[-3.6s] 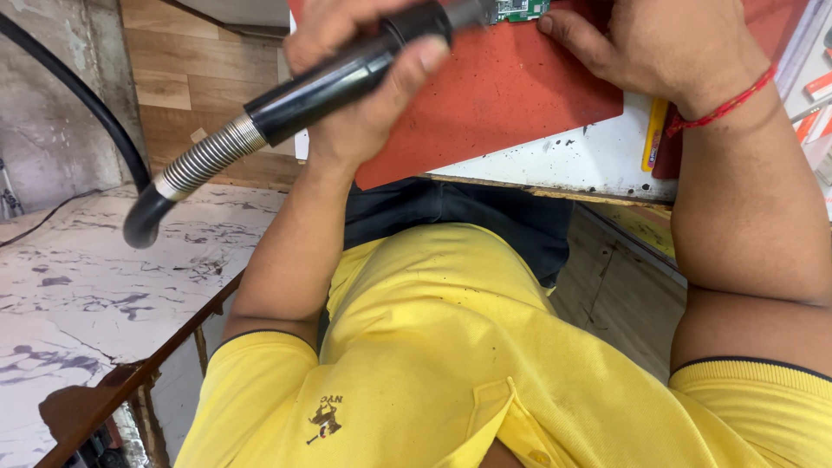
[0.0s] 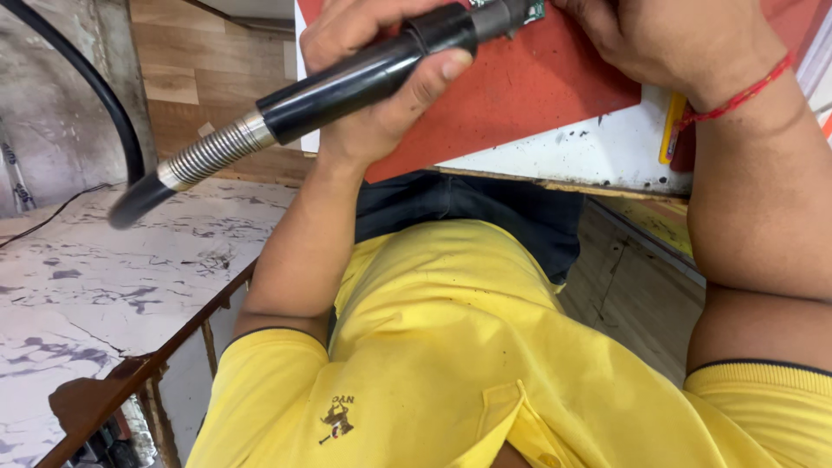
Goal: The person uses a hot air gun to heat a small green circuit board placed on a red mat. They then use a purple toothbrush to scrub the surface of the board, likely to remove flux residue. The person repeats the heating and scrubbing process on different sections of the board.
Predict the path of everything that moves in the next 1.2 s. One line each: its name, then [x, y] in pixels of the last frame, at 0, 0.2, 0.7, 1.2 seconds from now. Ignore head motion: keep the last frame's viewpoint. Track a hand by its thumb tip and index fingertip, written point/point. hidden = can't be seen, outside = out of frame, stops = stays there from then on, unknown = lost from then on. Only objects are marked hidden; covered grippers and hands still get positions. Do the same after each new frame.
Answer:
black hot air gun: [361, 78] [321, 61] [357, 76] [364, 90]
left hand: [453, 43]/[418, 14] [435, 21]/[394, 20] [445, 36]/outside [458, 59]/[419, 16]

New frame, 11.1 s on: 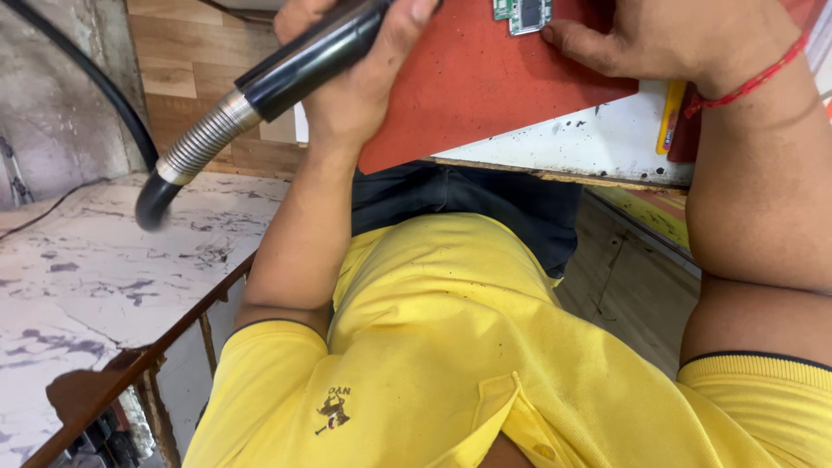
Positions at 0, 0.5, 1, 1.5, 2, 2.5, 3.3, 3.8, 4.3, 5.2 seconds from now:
black hot air gun: [316, 56] [343, 62] [420, 87] outside hidden hidden hidden hidden hidden hidden
small green circuit board: [524, 13] [524, 13] [524, 13] [524, 13] [524, 13] [524, 13] [524, 13] outside outside outside
purple toothbrush: hidden hidden hidden outside outside outside [628, 27] outside outside outside
left hand: [438, 15]/[420, 4] [452, 27]/[426, 18] [502, 94]/[469, 11] outside unknown

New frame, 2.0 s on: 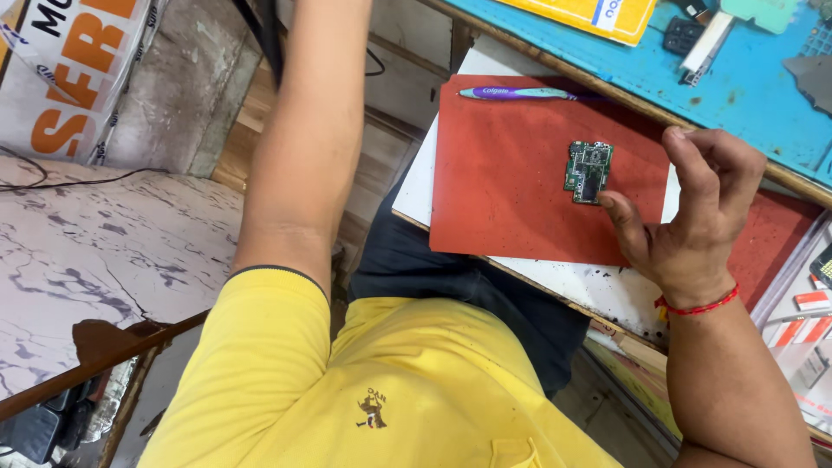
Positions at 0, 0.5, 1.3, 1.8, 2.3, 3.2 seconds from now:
small green circuit board: [588, 172] [588, 172] [588, 172] [622, 159] [658, 146] [662, 146]
purple toothbrush: [523, 94] [523, 94] [689, 214] [744, 188] [664, 145] [685, 154]
right hand: [603, 191]/[668, 132] [616, 174]/[634, 160] [644, 226]/[660, 192] [720, 231]/[734, 184] [670, 215]/[666, 160] [691, 216]/[672, 163]

